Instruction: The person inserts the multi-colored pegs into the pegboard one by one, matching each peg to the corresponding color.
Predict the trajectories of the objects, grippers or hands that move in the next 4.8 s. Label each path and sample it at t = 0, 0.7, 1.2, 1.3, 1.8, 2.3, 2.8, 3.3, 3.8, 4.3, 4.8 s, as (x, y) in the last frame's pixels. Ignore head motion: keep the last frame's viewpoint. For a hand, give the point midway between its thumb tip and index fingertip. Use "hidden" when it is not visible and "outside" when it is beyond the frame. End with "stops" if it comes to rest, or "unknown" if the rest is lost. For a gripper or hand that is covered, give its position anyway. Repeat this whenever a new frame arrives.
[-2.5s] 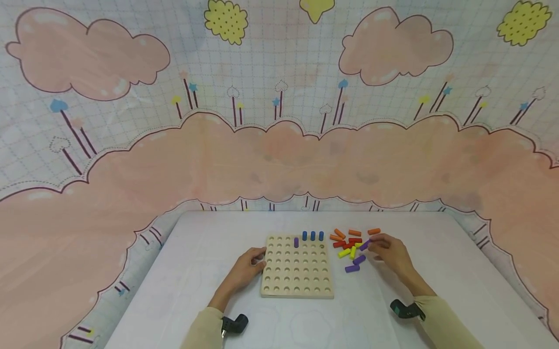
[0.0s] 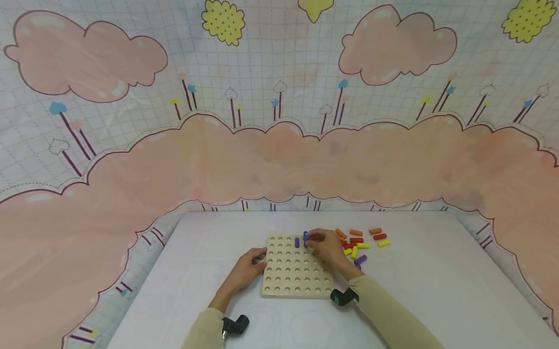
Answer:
right hand: (301, 239) (300, 243) (306, 235) (309, 235) (327, 241) (346, 247) (360, 255) (360, 256) (360, 259) (364, 256) (361, 247)

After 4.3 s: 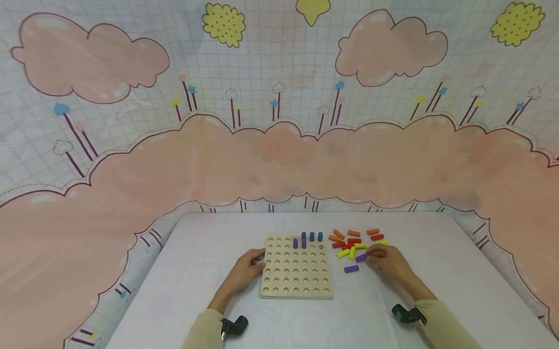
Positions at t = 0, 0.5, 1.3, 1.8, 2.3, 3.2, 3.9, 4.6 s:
purple peg: (362, 258) (360, 252) (343, 239) (326, 240) (317, 240) stops
right hand: (361, 256) (359, 247) (338, 234) (321, 236) (311, 239) (309, 240) (329, 241) (348, 253)

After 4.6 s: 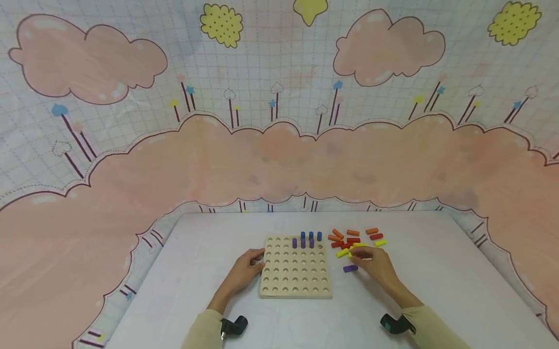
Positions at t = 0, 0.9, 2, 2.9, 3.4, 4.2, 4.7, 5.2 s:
purple peg: (350, 269) (350, 268) (345, 249) (323, 242) stops
right hand: (345, 255) (349, 268) (342, 245) (320, 240) (316, 242) (339, 236) (363, 235) (378, 237)

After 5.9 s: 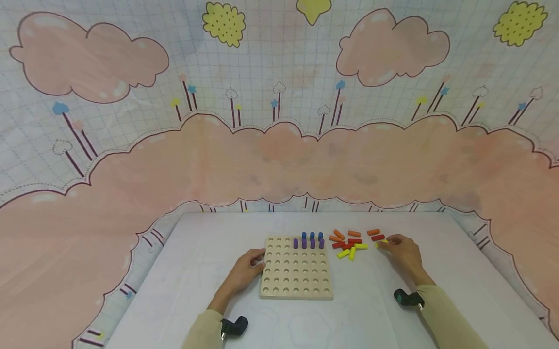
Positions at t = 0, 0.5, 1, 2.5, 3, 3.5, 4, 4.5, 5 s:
yellow peg: (382, 242) (384, 241) (377, 243) (315, 245) (299, 248) (296, 248) stops
right hand: (378, 243) (378, 243) (374, 241) (310, 243) (293, 246) (289, 248) (290, 247) (306, 239) (335, 236)

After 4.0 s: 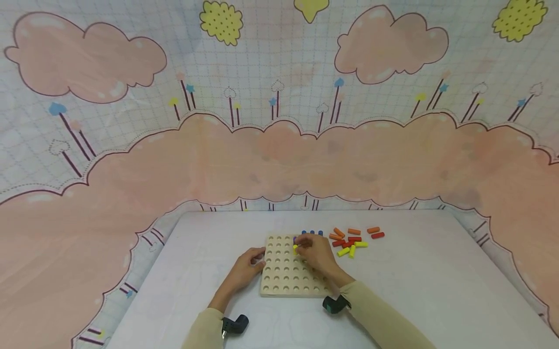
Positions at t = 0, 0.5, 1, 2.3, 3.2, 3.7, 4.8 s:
yellow peg: (361, 244) (361, 244) hidden (361, 245) (362, 241) (352, 236) (320, 243)
right hand: (290, 245) (306, 237) (335, 234) (356, 246) (357, 240) (346, 234) (315, 242)

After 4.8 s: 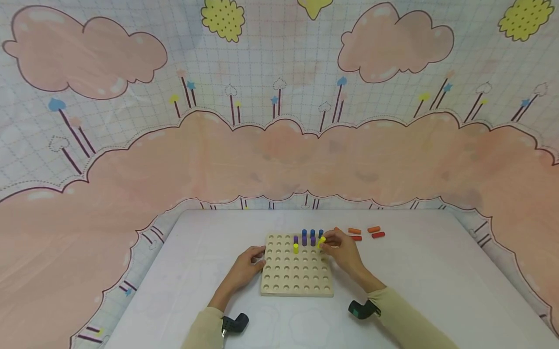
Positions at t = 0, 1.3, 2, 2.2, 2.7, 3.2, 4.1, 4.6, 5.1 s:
yellow peg: (321, 242) (305, 248) stops
yellow peg: (352, 252) (352, 252) (352, 252) (352, 252) (352, 252) (352, 252) (352, 250) (344, 246) (328, 241)
right hand: (315, 241) (299, 247) (323, 238) (331, 239) (344, 240) (349, 245) (346, 251) (338, 244) (323, 241)

